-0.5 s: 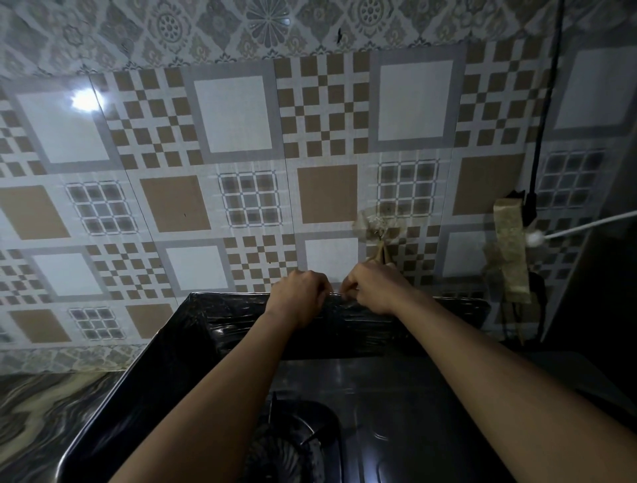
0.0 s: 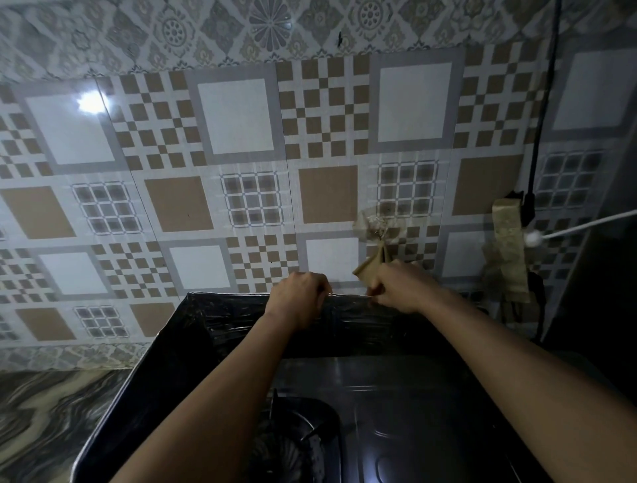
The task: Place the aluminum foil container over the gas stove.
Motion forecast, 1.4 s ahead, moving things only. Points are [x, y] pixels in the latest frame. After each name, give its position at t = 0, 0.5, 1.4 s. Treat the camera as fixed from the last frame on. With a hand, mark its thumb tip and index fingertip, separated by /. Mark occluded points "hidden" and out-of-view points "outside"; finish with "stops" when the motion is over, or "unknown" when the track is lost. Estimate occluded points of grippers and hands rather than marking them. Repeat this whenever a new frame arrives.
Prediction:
aluminum foil container (splash guard): [333, 326] [339, 324] [352, 334]
left hand: [325, 291]/[329, 289] [324, 291]/[327, 286] [312, 321]/[312, 296]
right hand: [370, 300]/[368, 295] [415, 313]/[408, 299] [443, 334]/[423, 306]

